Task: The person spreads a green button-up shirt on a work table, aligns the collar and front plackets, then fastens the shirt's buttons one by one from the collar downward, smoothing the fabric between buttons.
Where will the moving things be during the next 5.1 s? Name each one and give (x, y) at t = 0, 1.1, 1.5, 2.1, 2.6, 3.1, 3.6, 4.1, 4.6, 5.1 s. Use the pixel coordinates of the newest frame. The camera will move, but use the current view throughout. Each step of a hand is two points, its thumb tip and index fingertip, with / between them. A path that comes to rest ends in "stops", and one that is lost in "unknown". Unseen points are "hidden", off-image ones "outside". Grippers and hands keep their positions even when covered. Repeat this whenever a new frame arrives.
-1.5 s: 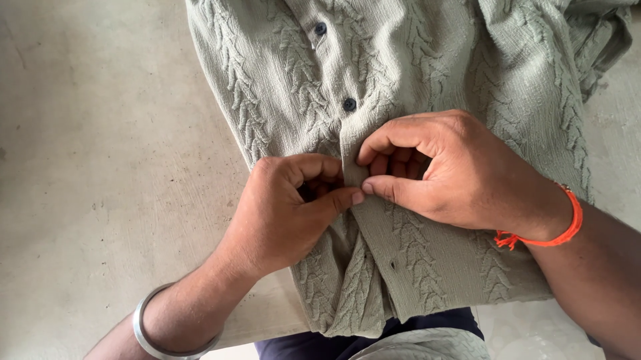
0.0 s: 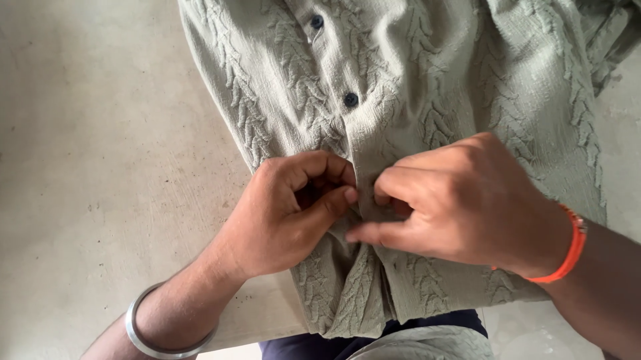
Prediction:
left hand: (352, 196)/(350, 196) (356, 192)/(352, 184) (357, 193)/(356, 185) (355, 193)/(351, 185) (354, 188)/(352, 182) (349, 189)/(353, 184) (352, 194)/(346, 190) (353, 193)/(346, 187) (356, 196)/(349, 187) (350, 196)/(330, 185)
right hand: (362, 237)/(409, 208) (385, 195)/(409, 191) (382, 195)/(402, 193) (396, 192)/(387, 201) (360, 193)/(383, 188) (367, 204)/(376, 188) (379, 199)/(378, 184) (376, 189)/(380, 174) (378, 184)/(381, 181) (375, 180)/(380, 178)

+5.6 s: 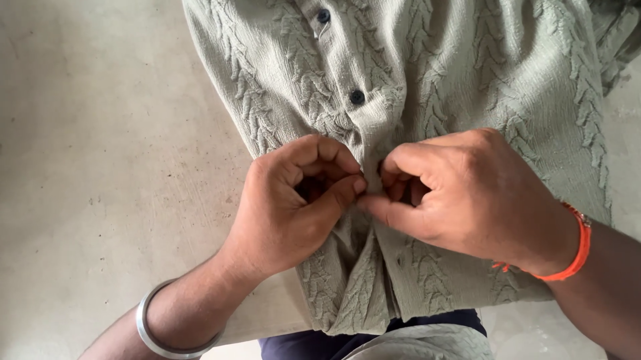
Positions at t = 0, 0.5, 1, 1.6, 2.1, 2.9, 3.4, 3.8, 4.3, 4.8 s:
green button-up shirt: (400, 100) (401, 101) (403, 101) (398, 104) (392, 109) (384, 115) (385, 124) stops
left hand: (355, 185)/(352, 175) (367, 189)/(365, 178) (364, 192)/(365, 183) (368, 203)/(364, 163) (375, 219)/(385, 181) (373, 219)/(363, 204) (357, 215)/(359, 204) (363, 211)/(354, 194) (366, 208)/(366, 190) (357, 210)/(365, 195)
right hand: (372, 214)/(402, 191) (394, 192)/(397, 192) (387, 192)/(396, 197) (386, 206)/(416, 200) (380, 215)/(396, 208) (385, 221)/(396, 211) (374, 211)/(379, 201) (378, 211)/(383, 201) (384, 212)/(396, 205) (380, 228)/(396, 210)

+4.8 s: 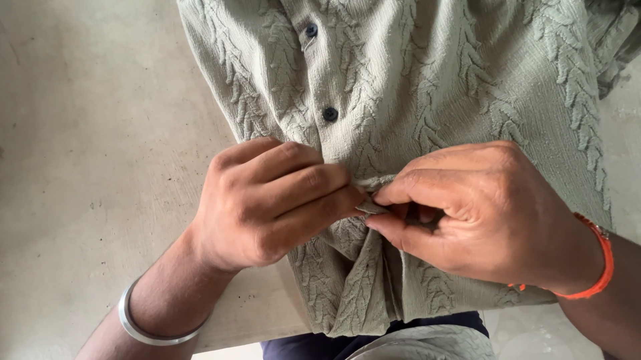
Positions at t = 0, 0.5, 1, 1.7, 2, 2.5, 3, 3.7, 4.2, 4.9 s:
left hand: (351, 207)/(359, 192) (364, 192)/(354, 178) (355, 195)/(356, 181) (360, 195)/(353, 193) (352, 197)/(345, 200) (352, 195)/(348, 196) (345, 182)/(349, 181) (353, 182)/(354, 184) (357, 184)/(359, 183) (356, 184)/(350, 197)
right hand: (375, 224)/(392, 207) (384, 203)/(398, 197) (378, 201)/(390, 196) (385, 186)/(405, 198) (384, 201)/(393, 203) (389, 200)/(390, 192) (367, 199)/(382, 185) (361, 198)/(374, 183) (377, 192)/(385, 166) (380, 185)/(380, 167)

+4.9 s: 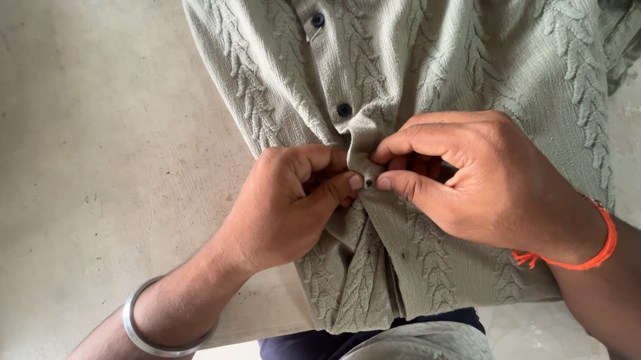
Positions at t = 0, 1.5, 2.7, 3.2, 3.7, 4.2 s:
green button-up shirt: (391, 109) (402, 100) (393, 107) (381, 115) (379, 128) (377, 128)
left hand: (358, 178)/(351, 192) (367, 187)/(359, 192) (360, 182)/(346, 160) (352, 186)/(354, 175) (360, 196)/(351, 198) (358, 197)/(354, 189)
right hand: (383, 180)/(383, 162) (389, 171)/(411, 173) (377, 185)/(374, 162) (376, 185)/(387, 164) (379, 182)/(386, 169) (378, 176)/(382, 165)

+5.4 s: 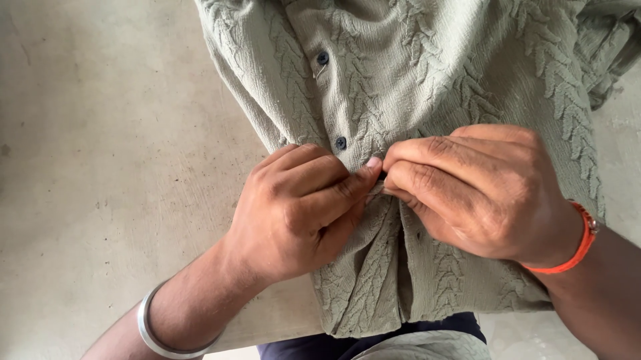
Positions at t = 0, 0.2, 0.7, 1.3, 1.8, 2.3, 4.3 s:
green button-up shirt: (388, 135) (387, 138) (387, 139) (381, 138) (383, 141) (382, 144) (455, 61)
left hand: (363, 197)/(379, 171) (360, 198)/(363, 190) (364, 201)/(375, 169) (349, 202)/(356, 190) (358, 194)/(360, 178) (361, 197)/(370, 169) (296, 119)/(319, 82)
right hand: (382, 182)/(399, 173) (383, 184)/(391, 174) (389, 183)/(399, 177) (386, 189)/(381, 185) (390, 180)/(391, 170) (389, 181)/(398, 184) (577, 43)/(568, 46)

